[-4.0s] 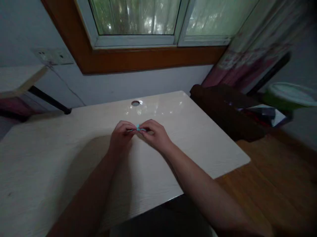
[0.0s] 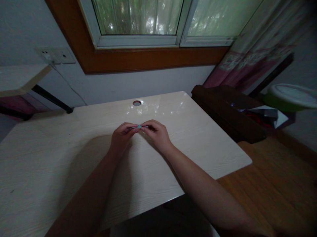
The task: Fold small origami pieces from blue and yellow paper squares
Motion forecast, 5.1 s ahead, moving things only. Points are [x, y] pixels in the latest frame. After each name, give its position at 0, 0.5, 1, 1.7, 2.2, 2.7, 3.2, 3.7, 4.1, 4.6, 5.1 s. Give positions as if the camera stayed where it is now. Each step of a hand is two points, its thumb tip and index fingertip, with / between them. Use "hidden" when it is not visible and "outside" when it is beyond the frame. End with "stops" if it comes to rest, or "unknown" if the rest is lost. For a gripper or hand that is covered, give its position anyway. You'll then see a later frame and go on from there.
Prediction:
left hand: [138, 130]/[138, 127] [139, 129]/[137, 126] [138, 129]/[137, 127] [138, 129]/[137, 128] [138, 130]/[138, 129] [139, 129]/[138, 130] [139, 130]/[138, 131] [135, 128]/[134, 132] [136, 129]/[135, 133] [137, 132]/[136, 135] [134, 130]/[135, 130]
right hand: [141, 128]/[141, 127] [142, 128]/[141, 128] [141, 129]/[142, 128] [141, 129]/[141, 129] [141, 129]/[142, 129] [141, 129]/[141, 130] [141, 130]/[142, 130] [144, 124]/[141, 127] [140, 130]/[139, 130] [140, 135]/[144, 135] [142, 133]/[146, 134]

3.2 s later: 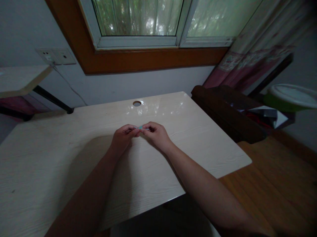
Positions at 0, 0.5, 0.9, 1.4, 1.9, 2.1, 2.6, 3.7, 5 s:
right hand: [141, 130]/[142, 130] [144, 124]/[141, 127] [140, 130]/[139, 130] [141, 135]/[145, 135] [142, 133]/[146, 134] stops

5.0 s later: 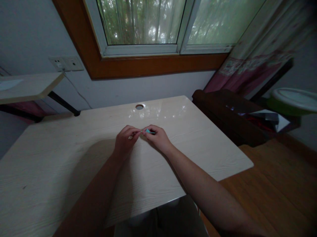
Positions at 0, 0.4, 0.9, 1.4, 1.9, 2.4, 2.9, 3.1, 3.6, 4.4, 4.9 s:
left hand: [140, 133]/[141, 132] [139, 134]/[140, 133] [140, 133]/[140, 134] [141, 133]/[140, 133] [140, 132]/[139, 134] [138, 130]/[138, 131] [134, 128]/[137, 129] [138, 130]/[139, 132] [139, 132]/[139, 138] [136, 130]/[137, 131] [137, 131]/[138, 131]

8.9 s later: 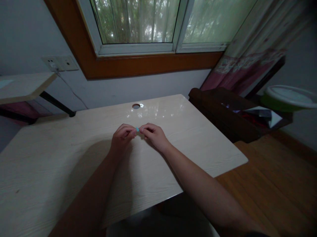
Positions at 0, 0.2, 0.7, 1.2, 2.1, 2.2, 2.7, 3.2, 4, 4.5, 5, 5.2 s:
left hand: [136, 132]/[136, 133] [136, 132]/[136, 130] [137, 131]/[137, 131] [138, 132]/[137, 131] [135, 130]/[135, 131] [135, 130]/[136, 131] [136, 130]/[136, 130] [131, 127]/[131, 127] [136, 130]/[136, 130] stops

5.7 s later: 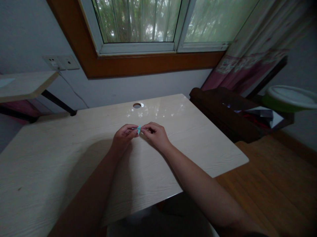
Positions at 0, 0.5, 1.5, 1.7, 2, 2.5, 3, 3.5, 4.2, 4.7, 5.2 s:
small blue origami paper: [139, 130] [137, 129] [136, 129] [136, 128] [142, 124] [143, 123] [139, 126] stops
left hand: [138, 131]/[138, 128] [136, 128]/[135, 127] [136, 128]/[135, 126] [133, 128]/[134, 124] [121, 123]/[129, 122] [134, 128]/[133, 124] [137, 131]/[136, 127] [135, 129]/[135, 129] [135, 130]/[135, 130] [137, 130]/[137, 131] [138, 131]/[138, 132]
right hand: [142, 130]/[141, 130] [144, 128]/[143, 127] [143, 128]/[142, 129] [144, 127]/[142, 128] [148, 123]/[147, 122] [149, 122]/[147, 122] [146, 125]/[144, 126] [144, 127]/[143, 128] [142, 130]/[141, 128] stops

